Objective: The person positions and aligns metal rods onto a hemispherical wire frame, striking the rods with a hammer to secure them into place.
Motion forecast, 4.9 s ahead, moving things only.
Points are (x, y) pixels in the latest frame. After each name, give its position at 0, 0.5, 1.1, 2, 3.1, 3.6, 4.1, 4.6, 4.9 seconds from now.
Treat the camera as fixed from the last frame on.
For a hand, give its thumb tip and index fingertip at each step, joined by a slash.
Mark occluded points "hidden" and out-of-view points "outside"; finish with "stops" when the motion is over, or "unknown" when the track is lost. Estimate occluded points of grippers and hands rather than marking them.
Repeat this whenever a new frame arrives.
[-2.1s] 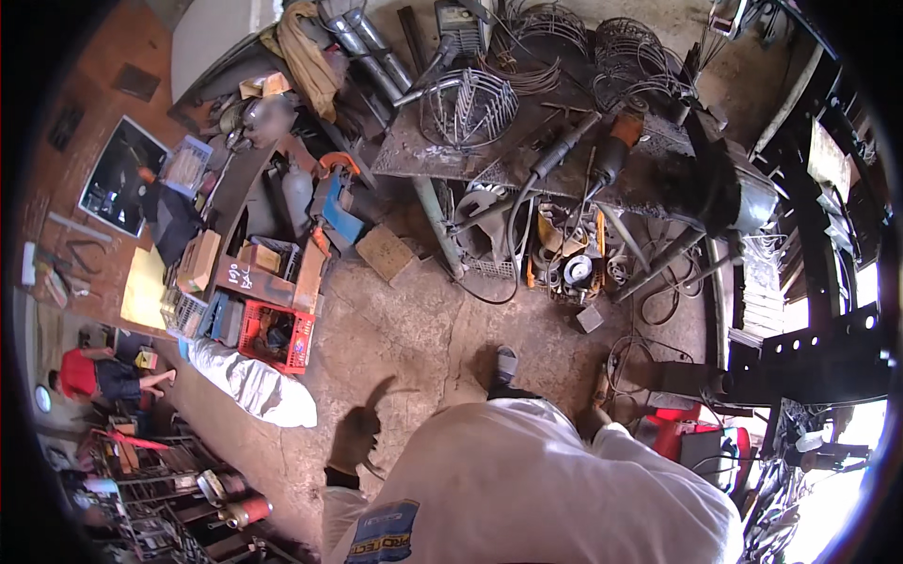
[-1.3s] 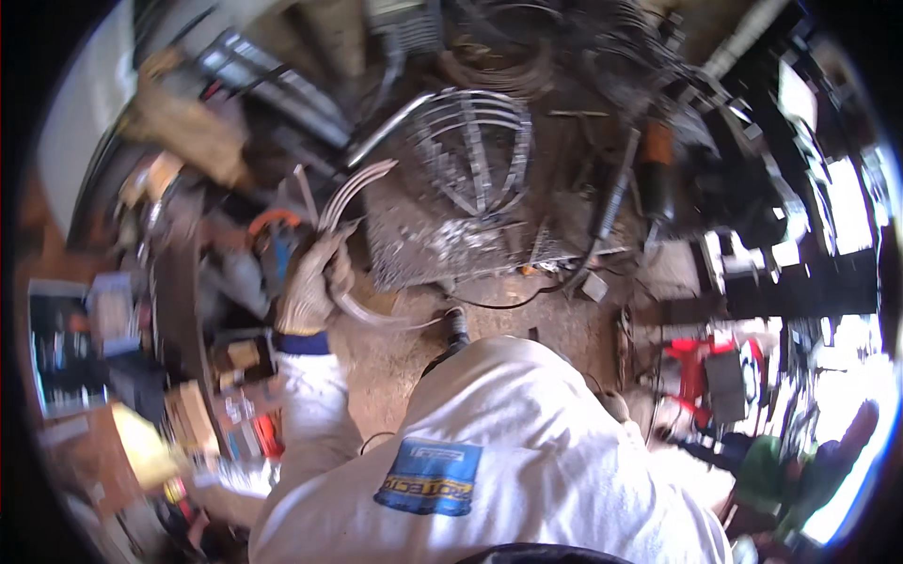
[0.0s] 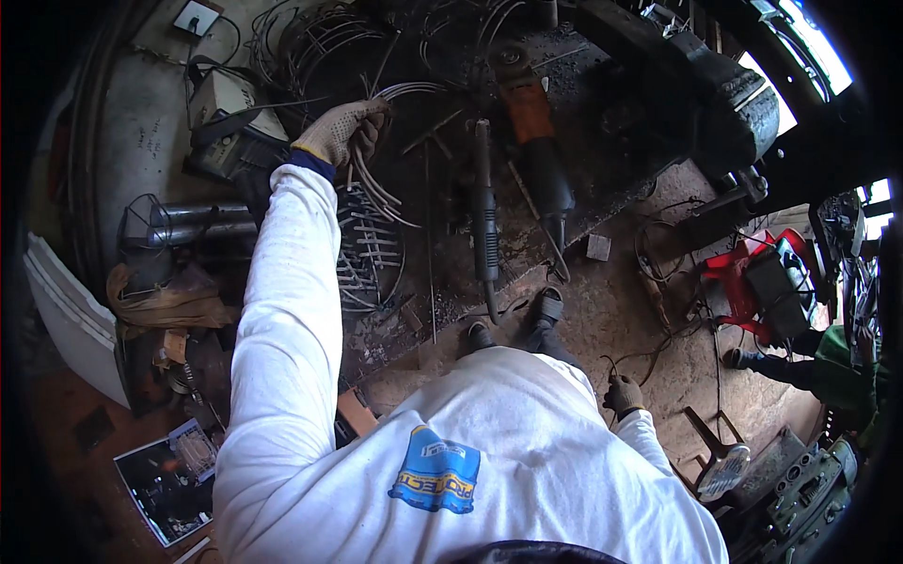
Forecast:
small bundle of curved metal rods: (363, 134) (371, 135) (388, 137) (394, 155) hidden (409, 133) (381, 141) (232, 196) (208, 349)
single curved metal rod: (611, 362) (610, 360) (612, 345) (618, 345) (442, 354) (526, 325) (562, 306) (567, 302) (577, 305)
large bundle of curved metal rods: (355, 144) (355, 144) (355, 144) (363, 133) (333, 139) stops
left hand: (384, 101)/(385, 106) (398, 118)/(394, 118) (390, 134)/(383, 124) (389, 140)/(380, 131) (382, 164)/(379, 156) (400, 148)/(394, 142) (384, 143)/(390, 138) (240, 151)/(243, 141) (212, 330)/(214, 317)
right hand: (610, 376)/(607, 378) (612, 374)/(608, 376) (611, 360)/(608, 361) (616, 357)/(612, 363) (495, 391)/(488, 373) (582, 366)/(574, 351) (609, 341)/(597, 328) (616, 328)/(604, 319) (611, 318)/(601, 313)

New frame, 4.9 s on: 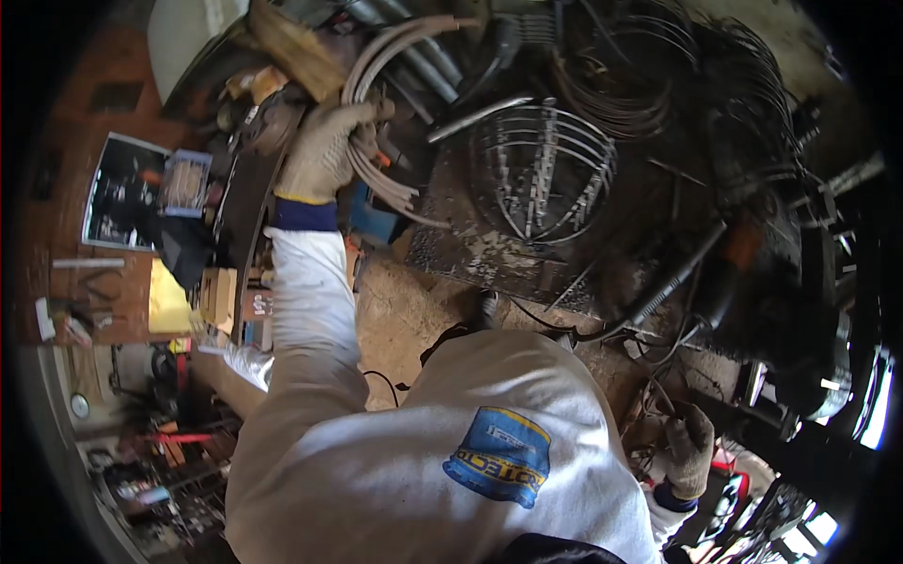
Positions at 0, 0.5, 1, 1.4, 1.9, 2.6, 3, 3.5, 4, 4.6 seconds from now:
small bundle of curved metal rods: (353, 113) (382, 203) (259, 220) (256, 215) (242, 218) (256, 194) (247, 207) stops
single curved metal rod: (657, 386) (607, 316) (515, 242) (507, 238) (529, 251) hidden hidden hidden hidden (455, 220)
left hand: (375, 102)/(383, 94) (386, 221)/(398, 216) (264, 208)/(265, 207) (258, 208)/(260, 204) (244, 210)/(243, 206) (255, 185)/(253, 192) (285, 161)/(276, 161) (281, 184)/(277, 182) (290, 133)/(282, 127) (569, 122)/(602, 92)
right hand: (672, 417)/(664, 406) (629, 356)/(625, 346) (538, 282)/(548, 277) (526, 258)/(528, 266) (542, 263)/(543, 271) (549, 260)/(551, 269) (547, 250)/(549, 260) (531, 271)/(529, 277) (499, 255)/(496, 261) (469, 257)/(471, 249)

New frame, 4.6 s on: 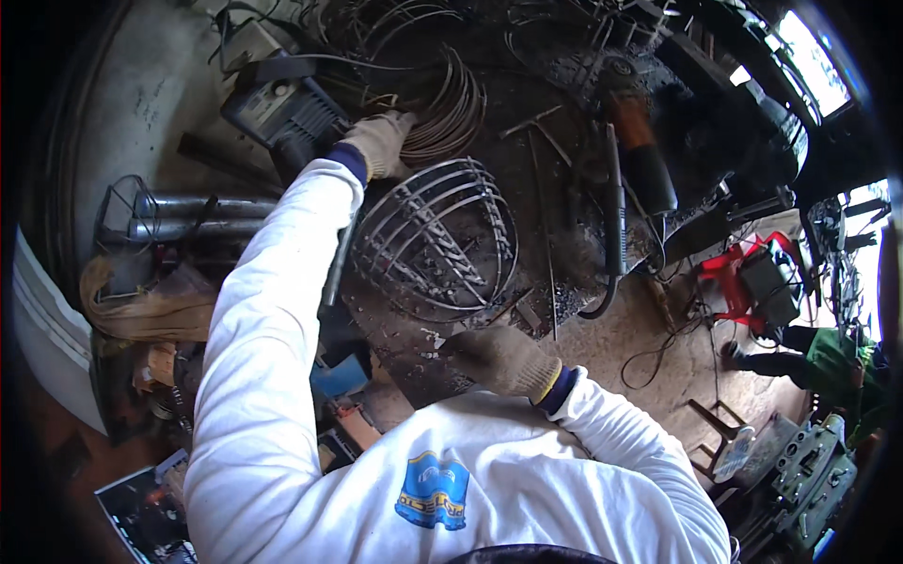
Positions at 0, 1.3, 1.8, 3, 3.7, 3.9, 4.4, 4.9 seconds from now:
single curved metal rod: (416, 343) (418, 342) (418, 349) (435, 310) hidden hidden hidden hidden
large bundle of curved metal rods: (440, 130) (447, 126) (447, 82) (248, 451) (223, 455) (220, 450) (226, 436) (235, 418)
left hand: (412, 168)/(412, 115) (434, 167)/(428, 121) (435, 113)/(428, 97) (266, 438)/(243, 426) (216, 454)/(216, 450) (218, 455)/(214, 448) (227, 445)/(220, 437) (233, 416)/(234, 414)
right hand: (458, 360)/(451, 349) (458, 358)/(448, 345) (459, 360)/(448, 347) (486, 313)/(476, 309) (493, 257)/(495, 255) (497, 251)/(500, 249) (484, 239)/(490, 239) (477, 235)/(483, 235)

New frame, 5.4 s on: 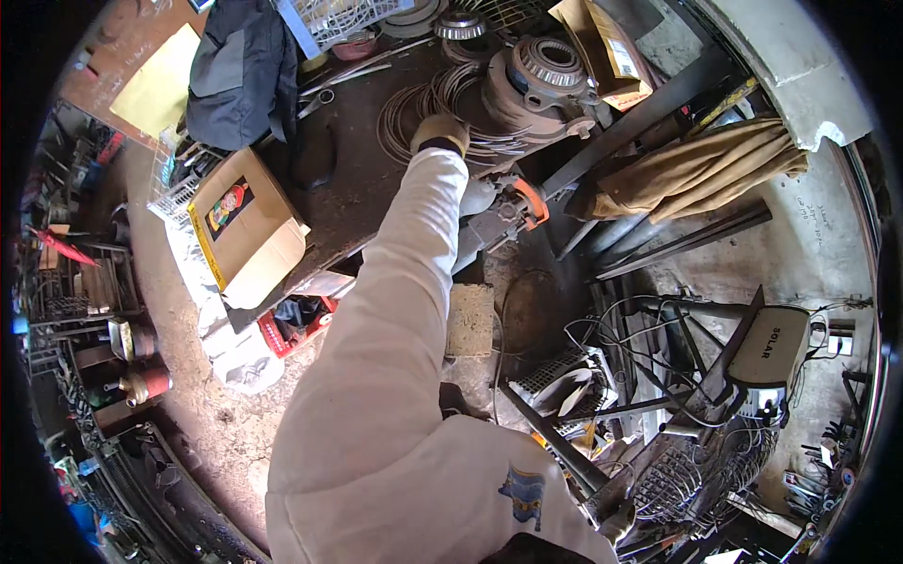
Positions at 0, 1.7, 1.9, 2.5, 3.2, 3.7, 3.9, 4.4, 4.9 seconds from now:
single curved metal rod: (693, 461) (693, 461) (693, 461) (691, 460) (618, 262) (443, 110) hidden hidden hidden
bunch of short straight metal rods: hidden (721, 433) (721, 433) (721, 433) (721, 433) (721, 433) (721, 433) (721, 433) (708, 411)
left hand: (463, 121)/(448, 126) (631, 261)/(632, 238) (715, 428)/(720, 428) (691, 450)/(695, 447) (619, 272)/(613, 267) (458, 112)/(447, 105) (445, 102)/(428, 102) (716, 422)/(724, 419) (712, 408)/(710, 413)
right hand: (633, 479)/(627, 476) (614, 496)/(609, 496) (613, 499)/(610, 498) (607, 499)/(611, 496) (609, 500)/(610, 493) (621, 511)/(616, 506) (616, 505)/(612, 500) (610, 502)/(613, 499) (606, 496)/(614, 495)

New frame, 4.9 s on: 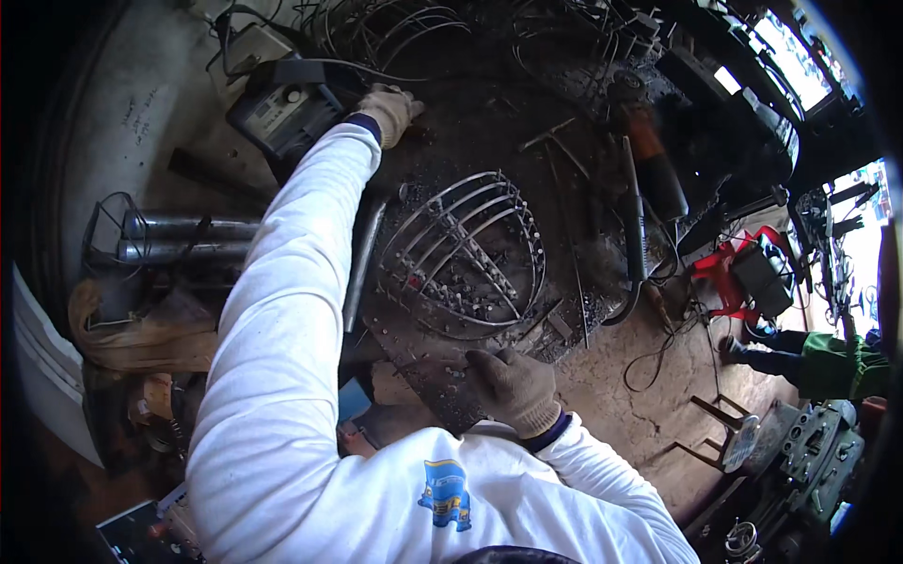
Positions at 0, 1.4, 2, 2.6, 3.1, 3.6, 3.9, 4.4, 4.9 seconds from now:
single curved metal rod: (437, 352) (440, 347) hidden hidden hidden hidden hidden (450, 383) (536, 347)
bunch of short straight metal rods: (409, 118) (434, 96) (159, 481) (226, 468) (215, 453) (214, 457) hidden hidden hidden
left hand: (397, 120)/(414, 109) (429, 90)/(443, 80) (163, 491)/(151, 479) (225, 466)/(214, 452) (212, 453)/(210, 442) (218, 450)/(200, 445) (218, 472)/(207, 474) (347, 452)/(326, 439) (469, 409)/(467, 396)
right hand: (477, 373)/(477, 357) (487, 359)/(485, 344) (528, 301)/(531, 287) (530, 287)/(537, 277) (558, 278)/(555, 266) (554, 287)/(558, 275) (550, 289)/(550, 287) (502, 393)/(494, 387) (596, 349)/(582, 312)

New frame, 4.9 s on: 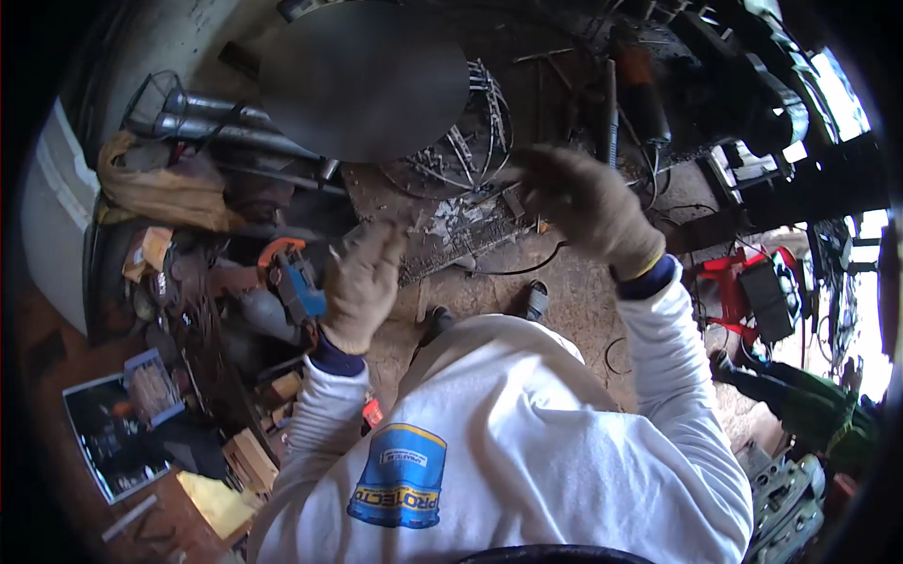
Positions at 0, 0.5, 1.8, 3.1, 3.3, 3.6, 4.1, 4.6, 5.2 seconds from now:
single curved metal rod: (473, 190) (436, 96) (448, 110) (445, 112) (450, 112) (452, 114) (444, 113) (438, 114) (434, 114)
left hand: (400, 243)/(402, 232) (389, 151)/(381, 144) (360, 201)/(354, 190) (387, 188)/(382, 177) (394, 185)/(387, 179) (392, 186)/(388, 181) (391, 175)/(382, 165) (393, 178)/(384, 170) (385, 169)/(376, 160)
right hand: (530, 200)/(522, 164) (510, 97)/(507, 89) (592, 87)/(583, 75) (549, 100)/(541, 90) (562, 105)/(554, 92) (575, 102)/(556, 92) (545, 101)/(538, 91) (532, 101)/(528, 93) (528, 101)/(529, 94)

